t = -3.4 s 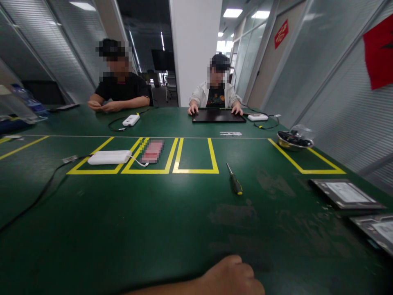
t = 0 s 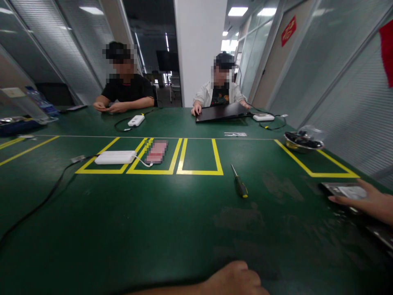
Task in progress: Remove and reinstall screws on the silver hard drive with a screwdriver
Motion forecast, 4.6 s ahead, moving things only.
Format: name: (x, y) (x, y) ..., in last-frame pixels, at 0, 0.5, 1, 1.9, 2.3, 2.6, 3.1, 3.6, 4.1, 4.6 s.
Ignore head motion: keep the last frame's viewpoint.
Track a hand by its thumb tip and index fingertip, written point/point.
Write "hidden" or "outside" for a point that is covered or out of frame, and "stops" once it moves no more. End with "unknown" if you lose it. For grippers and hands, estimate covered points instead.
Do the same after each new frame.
silver hard drive: hidden (325, 175) (237, 197) (220, 203) (215, 221) (215, 228) (211, 229) (208, 225) stops

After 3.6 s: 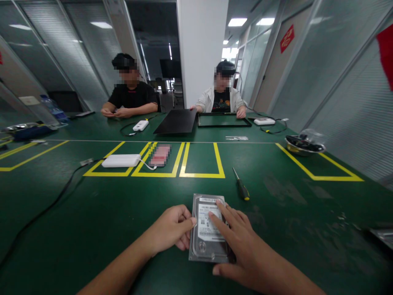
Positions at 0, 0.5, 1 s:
left hand: (200, 217)/(192, 224) (200, 218)/(192, 229) (199, 215)/(194, 213)
right hand: (221, 272)/(210, 215) (221, 270)/(210, 217) (214, 266)/(209, 215)

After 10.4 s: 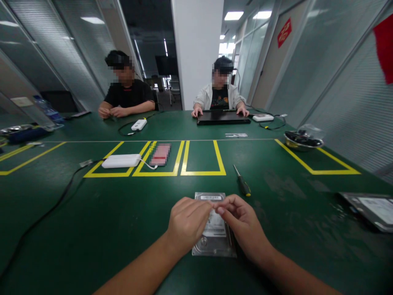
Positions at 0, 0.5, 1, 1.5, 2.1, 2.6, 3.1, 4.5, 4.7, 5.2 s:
small screw: (215, 206) (204, 200) (195, 195) (195, 194) (195, 193) hidden hidden hidden hidden hidden
left hand: (209, 211)/(215, 208) (197, 199)/(198, 203) (193, 194)/(193, 194) (193, 191)/(193, 195) (194, 193)/(193, 195) (193, 190)/(193, 194) (194, 192)/(195, 195) stops
right hand: (218, 208)/(220, 208) (208, 253)/(198, 223) (207, 272)/(195, 225) (207, 267)/(193, 226) (205, 265)/(198, 217) stops

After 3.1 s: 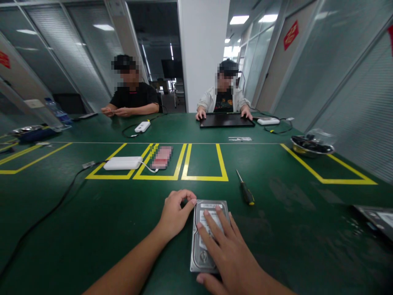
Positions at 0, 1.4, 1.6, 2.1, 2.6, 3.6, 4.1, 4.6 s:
black and yellow screwdriver: (246, 190) (246, 190) (246, 190) (246, 190) (246, 190) (251, 183) (264, 183) (259, 186)

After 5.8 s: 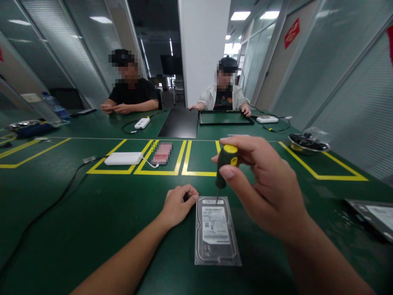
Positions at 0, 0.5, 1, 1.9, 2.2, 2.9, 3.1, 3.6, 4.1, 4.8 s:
black and yellow screwdriver: (224, 170) (213, 167) (208, 171) (210, 170) (208, 170) (207, 171) stops
right hand: (223, 168)/(221, 143) (210, 169)/(212, 154) (204, 174)/(205, 162) (207, 171)/(208, 160) (206, 170)/(208, 160) (204, 170)/(208, 162) (204, 171)/(207, 163) (204, 171)/(206, 162) (205, 170)/(207, 161) (205, 171)/(202, 158)

